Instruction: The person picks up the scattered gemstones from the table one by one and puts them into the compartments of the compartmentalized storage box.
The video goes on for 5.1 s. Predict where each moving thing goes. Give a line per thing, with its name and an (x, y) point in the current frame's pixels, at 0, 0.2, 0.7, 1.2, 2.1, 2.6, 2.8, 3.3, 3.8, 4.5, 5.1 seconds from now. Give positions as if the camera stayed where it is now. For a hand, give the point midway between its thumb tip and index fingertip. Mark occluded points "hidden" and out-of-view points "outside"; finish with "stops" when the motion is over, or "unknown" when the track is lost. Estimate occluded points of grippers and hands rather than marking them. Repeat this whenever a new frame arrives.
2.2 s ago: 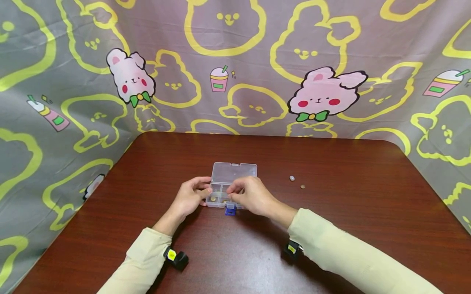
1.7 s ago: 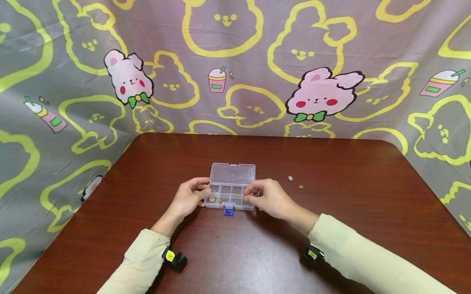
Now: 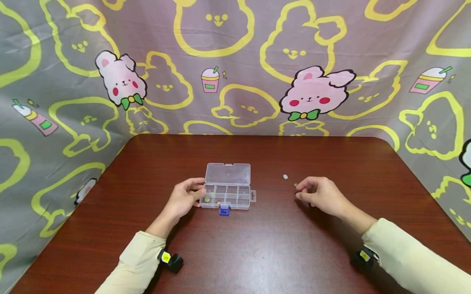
small tan gemstone: (296, 185) (296, 185) (296, 185) (296, 185) (295, 185) (294, 185) (293, 186) (285, 189) (273, 192) (257, 193) (245, 194)
right hand: (298, 194) (300, 189) (295, 185) (294, 185) (295, 187) (295, 187) (294, 188) (286, 191) (275, 194) (258, 196) (245, 197)

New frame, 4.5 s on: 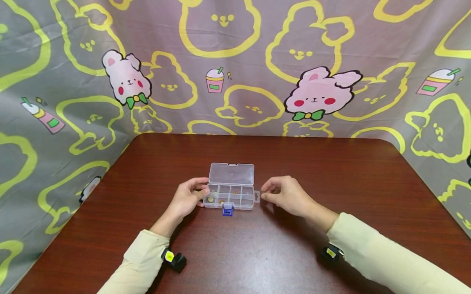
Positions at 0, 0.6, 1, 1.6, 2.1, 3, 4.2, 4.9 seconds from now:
small tan gemstone: (261, 194) (249, 194) (240, 196) (232, 199) stops
right hand: (262, 196) (249, 197) (240, 199) (232, 199) (245, 192) (290, 177) (289, 180) (287, 182)

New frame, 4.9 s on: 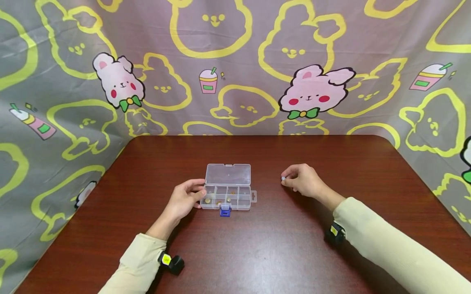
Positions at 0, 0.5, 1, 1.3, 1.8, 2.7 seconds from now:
pale blue-white gemstone: (283, 178) (270, 185) (256, 193) (249, 195) (244, 197) (243, 205)
right hand: (283, 181) (270, 188) (255, 197) (249, 199) (243, 201) unknown

